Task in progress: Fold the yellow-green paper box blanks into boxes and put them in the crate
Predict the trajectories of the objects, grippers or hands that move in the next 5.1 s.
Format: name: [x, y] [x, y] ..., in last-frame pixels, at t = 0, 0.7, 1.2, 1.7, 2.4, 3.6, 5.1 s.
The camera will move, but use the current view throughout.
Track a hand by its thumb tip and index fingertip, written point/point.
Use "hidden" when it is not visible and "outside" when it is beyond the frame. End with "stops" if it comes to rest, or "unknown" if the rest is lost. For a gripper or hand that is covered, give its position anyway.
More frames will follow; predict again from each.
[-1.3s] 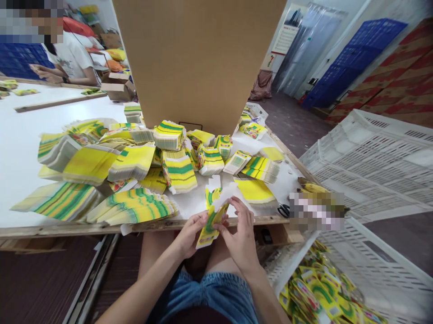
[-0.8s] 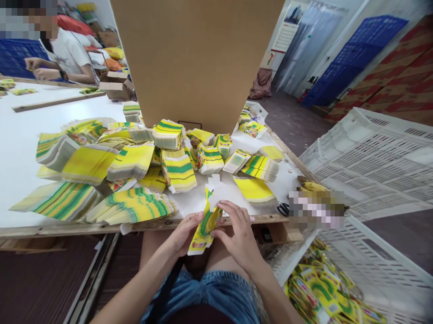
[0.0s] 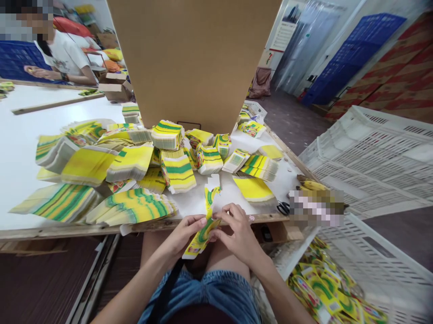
yellow-green paper box blank: [202, 235] [200, 238] [214, 231] [222, 250] [222, 252] hidden hidden
yellow-green paper box blank: [213, 195] [213, 195] [213, 195] [213, 195] [213, 195] [214, 199] [218, 229]
left hand: [210, 221]/[216, 223] [211, 224]/[215, 223] [215, 220]/[217, 216] [221, 248]/[221, 221] [222, 250]/[225, 228] [213, 219]/[216, 214] [217, 225]/[219, 220]
right hand: [214, 230]/[213, 221] [212, 232]/[215, 231] [218, 223]/[216, 227] [232, 239]/[235, 220] [239, 237]/[227, 228] [220, 201]/[222, 198] [221, 230]/[220, 231]

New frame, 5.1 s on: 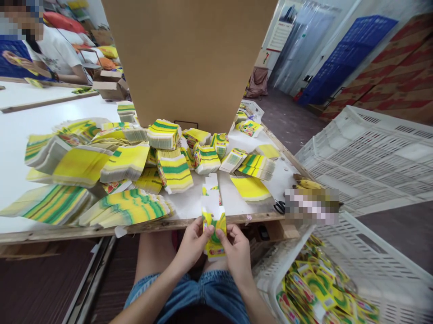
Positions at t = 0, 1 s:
yellow-green paper box blank: [214, 229] [217, 260]
left hand: [214, 225]/[216, 220] [213, 260]/[214, 232]
right hand: [218, 230]/[217, 231] [226, 245]/[222, 241]

